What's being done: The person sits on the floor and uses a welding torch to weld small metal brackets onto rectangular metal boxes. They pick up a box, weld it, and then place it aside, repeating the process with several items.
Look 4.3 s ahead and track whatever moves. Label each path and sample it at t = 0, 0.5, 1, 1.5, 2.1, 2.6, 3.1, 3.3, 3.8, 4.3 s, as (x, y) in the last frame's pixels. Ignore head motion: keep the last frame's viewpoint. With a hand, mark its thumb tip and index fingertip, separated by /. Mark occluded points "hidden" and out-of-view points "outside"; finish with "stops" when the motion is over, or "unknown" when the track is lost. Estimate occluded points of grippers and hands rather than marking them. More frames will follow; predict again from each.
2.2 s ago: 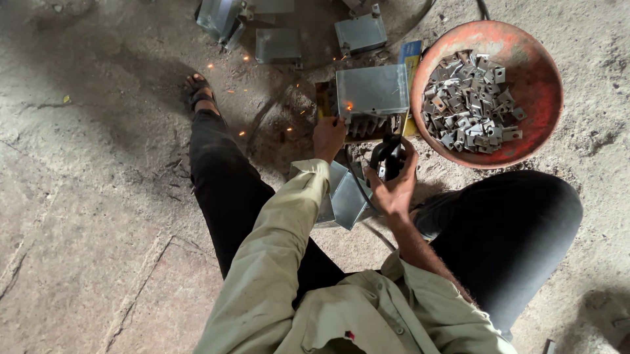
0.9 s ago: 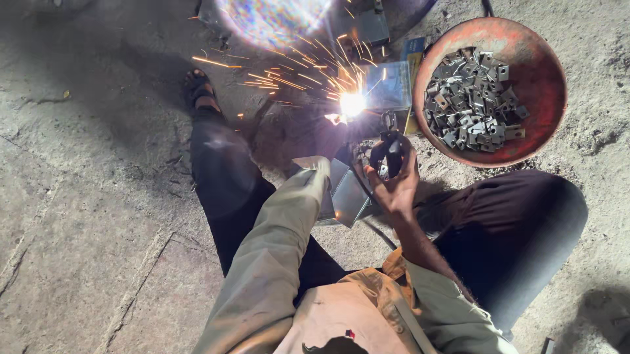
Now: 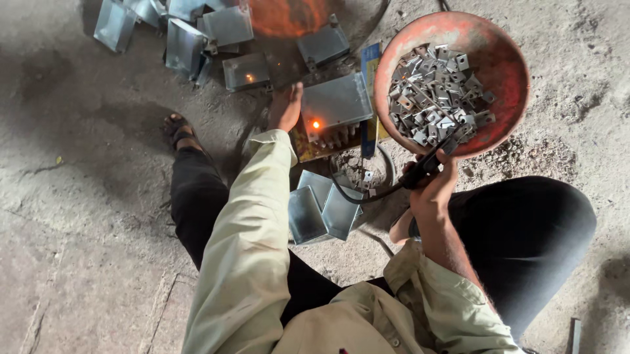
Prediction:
black welding electrode holder: (429, 163) (429, 164) (398, 162) (384, 169) (386, 164) (391, 165) (441, 157) (455, 153) (488, 163) (488, 163)
rectangular metal box: (336, 103) (341, 125) (317, 120) (318, 117) (316, 117) (321, 113) (320, 114) (331, 110) (349, 108) (349, 108)
small metal bracket: (315, 135) (343, 158) hidden hidden hidden hidden hidden (367, 85) (374, 74) (374, 74)
left hand: (299, 87)/(294, 80) (306, 134)/(320, 132) (310, 140)/(308, 131) (319, 142)/(317, 136) (321, 143)/(318, 137) (317, 142)/(315, 136) (320, 139)/(320, 139) (344, 136)/(348, 133) (412, 126)/(408, 124) (408, 118)/(411, 113)
right hand: (443, 155)/(427, 159) (436, 157)/(438, 155) (377, 179)/(408, 149) (366, 190)/(392, 149) (372, 183)/(399, 148) (374, 184)/(399, 146) (411, 166)/(460, 147) (436, 161)/(475, 149) (480, 163)/(513, 163) (477, 161)/(509, 160)

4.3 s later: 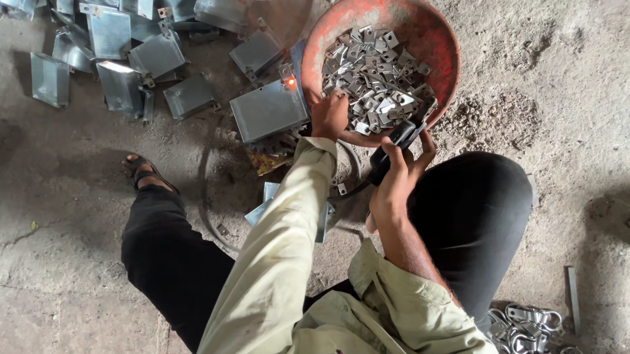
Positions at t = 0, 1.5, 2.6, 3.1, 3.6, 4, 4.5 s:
black welding electrode holder: (400, 141) (311, 171) (291, 187) (290, 186) (291, 185) (282, 192) (313, 164)
left hand: (339, 108)/(341, 103) (265, 155)/(265, 152) (258, 155)/(260, 156) (259, 156)/(262, 156) (263, 153)/(264, 156) (261, 155)/(264, 159) (260, 152)/(262, 154)
right hand: (386, 143)/(421, 132) (292, 192)/(323, 157) (275, 204)/(291, 171) (275, 206)/(287, 171) (278, 205)/(291, 170) (270, 211)/(279, 174) (295, 185)/(325, 153)

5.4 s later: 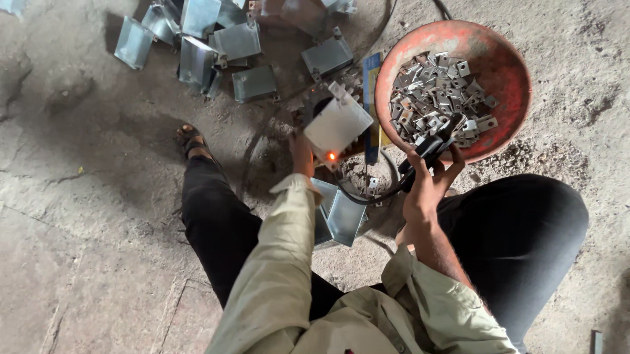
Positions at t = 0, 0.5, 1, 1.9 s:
black welding electrode holder: (429, 148) (431, 154) (376, 156) (361, 158)
rectangular metal box: (338, 126) (345, 117) (302, 117) (302, 116)
small metal bracket: (337, 91) (345, 75) (268, 101) (270, 98)
small metal bracket: (333, 164) (353, 156) (337, 122) hidden
left hand: (298, 128)/(296, 126) (310, 135)/(322, 129) (301, 144)/(304, 139) (299, 141)/(310, 136)
right hand: (414, 155)/(452, 144) (412, 161)/(452, 147) (357, 178)/(385, 143) (347, 177)/(369, 142)

